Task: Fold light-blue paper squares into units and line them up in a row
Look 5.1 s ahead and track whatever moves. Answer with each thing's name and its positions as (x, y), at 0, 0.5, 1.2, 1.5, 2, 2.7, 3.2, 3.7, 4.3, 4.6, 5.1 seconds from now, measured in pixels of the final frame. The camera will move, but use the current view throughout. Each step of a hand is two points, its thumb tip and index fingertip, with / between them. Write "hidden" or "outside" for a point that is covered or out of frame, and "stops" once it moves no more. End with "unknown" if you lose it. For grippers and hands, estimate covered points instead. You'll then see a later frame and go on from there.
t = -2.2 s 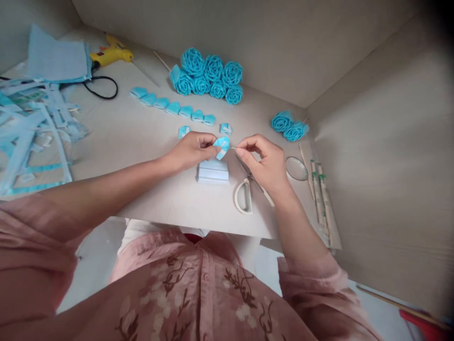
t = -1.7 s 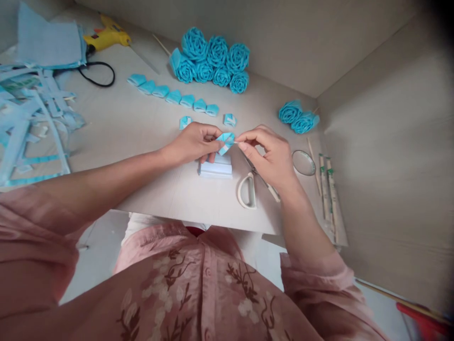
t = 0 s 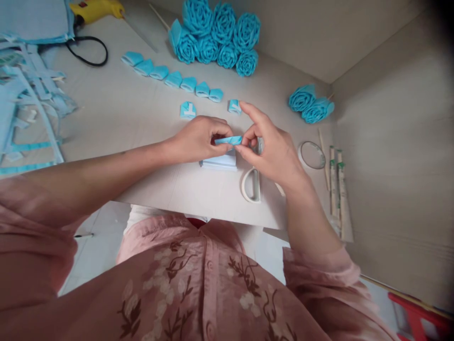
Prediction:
folded light-blue paper unit: (231, 141) (230, 136) (232, 136) (229, 139) (230, 142) (227, 141) (227, 141) (224, 149) (224, 146) (231, 141) (230, 133)
left hand: (229, 147)/(223, 149) (232, 140)/(222, 143) (240, 130)/(224, 143) (238, 132)/(227, 141) (239, 137)/(229, 144) (234, 133)/(225, 140) (233, 127)/(225, 140) (239, 139)/(228, 146) (243, 127)/(219, 147) (245, 149)/(232, 146) (239, 138)/(230, 139)
right hand: (237, 149)/(235, 108) (240, 140)/(241, 103) (247, 133)/(251, 96) (244, 138)/(244, 105) (243, 138)/(242, 105) (240, 143)/(240, 110) (242, 143)/(244, 106) (236, 147)/(235, 113) (234, 145)/(232, 114) (239, 141)/(238, 109) (248, 130)/(244, 112)

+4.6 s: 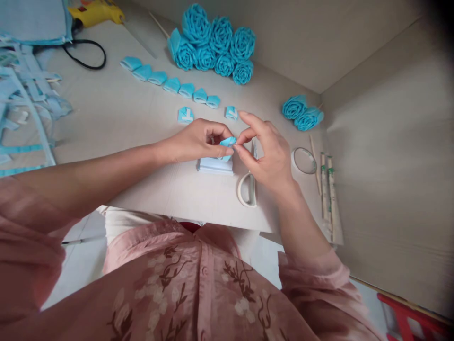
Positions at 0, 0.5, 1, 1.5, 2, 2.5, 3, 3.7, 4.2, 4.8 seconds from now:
folded light-blue paper unit: (227, 146) (227, 139) (233, 137) (234, 136) (237, 137) (237, 138) (238, 131) (267, 112) (258, 117) (232, 111)
left hand: (241, 154)/(228, 151) (235, 143)/(226, 144) (237, 144)/(226, 145) (232, 143)/(221, 146) (231, 142)/(223, 145) (229, 142)/(222, 145) (229, 129)/(220, 136) (202, 84)/(204, 102) (190, 72)/(194, 86) (222, 116)/(222, 125)
right hand: (235, 146)/(234, 116) (243, 136)/(240, 119) (241, 132)/(242, 137) (238, 137)/(238, 117) (250, 129)/(245, 111) (259, 122)/(249, 111) (249, 125)/(249, 114) (271, 118)/(276, 116) (263, 119)/(269, 115) (256, 106)/(252, 106)

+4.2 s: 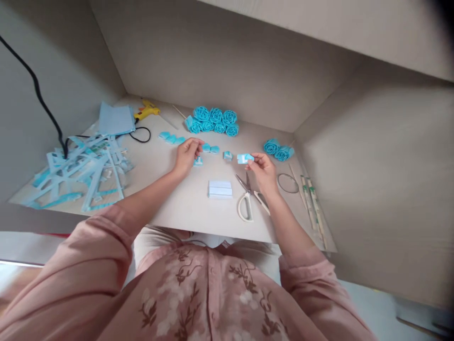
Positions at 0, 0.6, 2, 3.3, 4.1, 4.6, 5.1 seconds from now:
folded light-blue paper unit: (245, 158) (227, 158) (221, 160) stops
folded light-blue paper unit: (228, 155) (228, 155) (228, 155) (228, 155) (178, 144) (170, 149) hidden
left hand: (200, 140)/(203, 146) (221, 161)/(221, 166) (201, 163)/(203, 160) (225, 156)/(224, 156) (178, 139)/(182, 138) (170, 150)/(172, 147) unknown
right hand: (247, 161)/(251, 157) (238, 157)/(238, 155) (246, 159)/(242, 154) (248, 158)/(242, 155) (248, 160)/(242, 157) stops

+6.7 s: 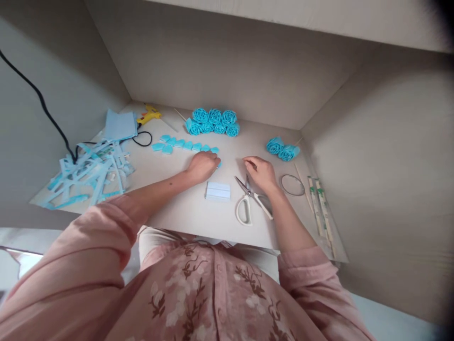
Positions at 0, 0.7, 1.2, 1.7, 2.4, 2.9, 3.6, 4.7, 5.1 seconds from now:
folded light-blue paper unit: (219, 164) (180, 152) (179, 153) (179, 153) hidden hidden hidden (176, 151) (176, 151)
left hand: (213, 164)/(213, 166) (172, 155)/(175, 156) (164, 152)/(168, 155) (179, 156)/(181, 153) (175, 153)/(174, 157) (175, 153)/(174, 156) (198, 164)/(202, 160) (224, 179)/(227, 178) (224, 174)/(228, 179)
right hand: (247, 163)/(241, 161) (246, 163)/(241, 161) (246, 164)/(241, 162) (245, 164)/(241, 163) (244, 165)/(240, 163) (244, 165)/(239, 163) (220, 196)/(219, 193) (224, 192)/(223, 191) (224, 194)/(225, 197)

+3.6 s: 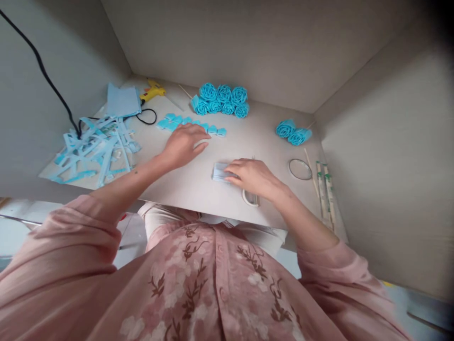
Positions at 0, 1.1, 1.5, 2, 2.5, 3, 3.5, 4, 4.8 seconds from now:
thin white tape roll: (300, 170) (300, 170) (300, 170) (300, 170) (300, 170) (281, 162) (236, 130) (225, 120) (231, 128)
white-handled scissors: (251, 192) (251, 192) (251, 192) (251, 192) (251, 192) (251, 192) (251, 192) (256, 176) (300, 169)
light-blue paper square: (221, 171) (225, 176) (224, 176) (227, 170) (231, 169) (225, 173) stops
left hand: (206, 143)/(209, 140) (233, 159)/(235, 160) (233, 154)/(235, 161) (231, 161)/(234, 165) (227, 169)/(235, 164) (231, 155)/(237, 149) (230, 135)/(227, 143) (216, 118)/(216, 134) (224, 131)/(226, 139)
right hand: (227, 176)/(226, 174) (231, 173)/(230, 173) (231, 176)/(232, 179) (232, 171)/(233, 176) (242, 168)/(240, 164) (287, 171)/(285, 173) (268, 152)/(265, 147) (259, 193)/(263, 181) (297, 178)/(298, 166)

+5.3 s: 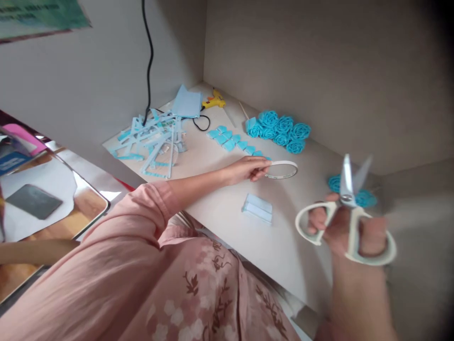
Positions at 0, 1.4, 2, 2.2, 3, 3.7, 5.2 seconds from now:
thin white tape roll: (281, 170) (295, 188) (293, 185) (294, 188) (288, 174) (293, 186) (286, 170)
white-handled scissors: (348, 207) (292, 208) (293, 206) (290, 208) (289, 210) (289, 209) (285, 211)
left hand: (275, 162)/(265, 171) (284, 191)/(275, 196) (284, 192)/(271, 199) (283, 193)/(271, 196) (282, 169)/(267, 184) (286, 188)/(272, 200) (278, 178)/(274, 185)
right hand: (370, 208)/(318, 204) (309, 212)/(277, 205) (304, 210)/(276, 206) (297, 215)/(272, 206) (308, 220)/(271, 210) (303, 216)/(272, 209) (305, 229)/(267, 209)

